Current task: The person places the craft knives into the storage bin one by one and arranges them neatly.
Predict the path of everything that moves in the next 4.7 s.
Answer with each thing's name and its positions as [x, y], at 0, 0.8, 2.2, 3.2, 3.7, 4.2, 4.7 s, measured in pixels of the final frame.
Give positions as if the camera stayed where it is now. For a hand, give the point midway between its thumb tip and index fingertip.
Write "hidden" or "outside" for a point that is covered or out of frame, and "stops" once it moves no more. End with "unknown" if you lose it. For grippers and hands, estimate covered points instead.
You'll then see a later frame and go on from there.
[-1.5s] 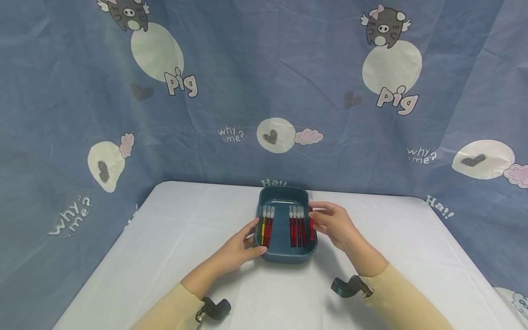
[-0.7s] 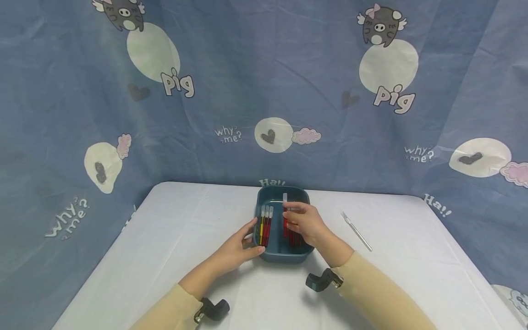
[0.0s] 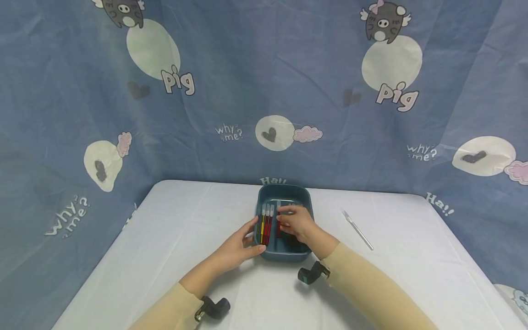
right hand: [269, 213] [268, 216] [268, 218] [270, 215] [276, 207] [296, 205] [318, 211]

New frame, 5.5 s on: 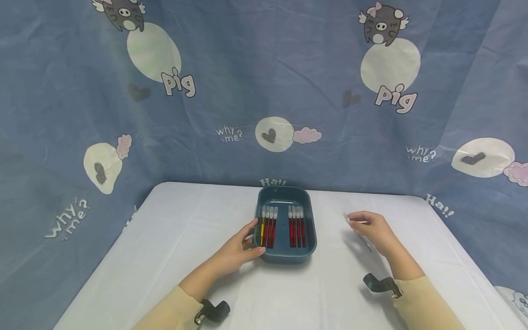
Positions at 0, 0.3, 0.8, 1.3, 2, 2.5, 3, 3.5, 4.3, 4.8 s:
silver craft knife: [359, 233] [359, 233] [359, 233] [358, 232] [357, 233] [356, 232] [356, 231] [355, 225] [337, 219] [320, 215]
right hand: [340, 219] [343, 221] [345, 224] [344, 227] [344, 227] [344, 227] [345, 224] [345, 218] [326, 212] [311, 209]

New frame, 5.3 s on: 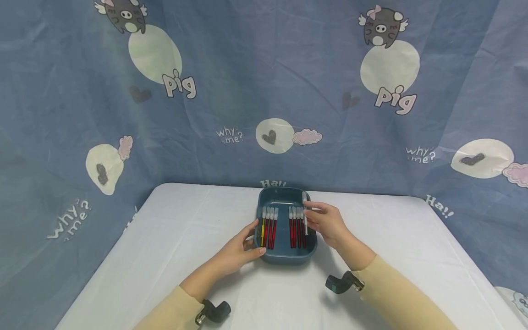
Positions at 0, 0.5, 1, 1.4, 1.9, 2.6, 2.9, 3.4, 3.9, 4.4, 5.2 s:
silver craft knife: [305, 214] [288, 215] [283, 219] [282, 222] [282, 224] [282, 227] stops
right hand: [296, 207] [280, 209] [274, 212] [274, 216] [274, 217] [273, 220] [273, 221] [272, 220] [273, 219] [273, 219] [273, 214]

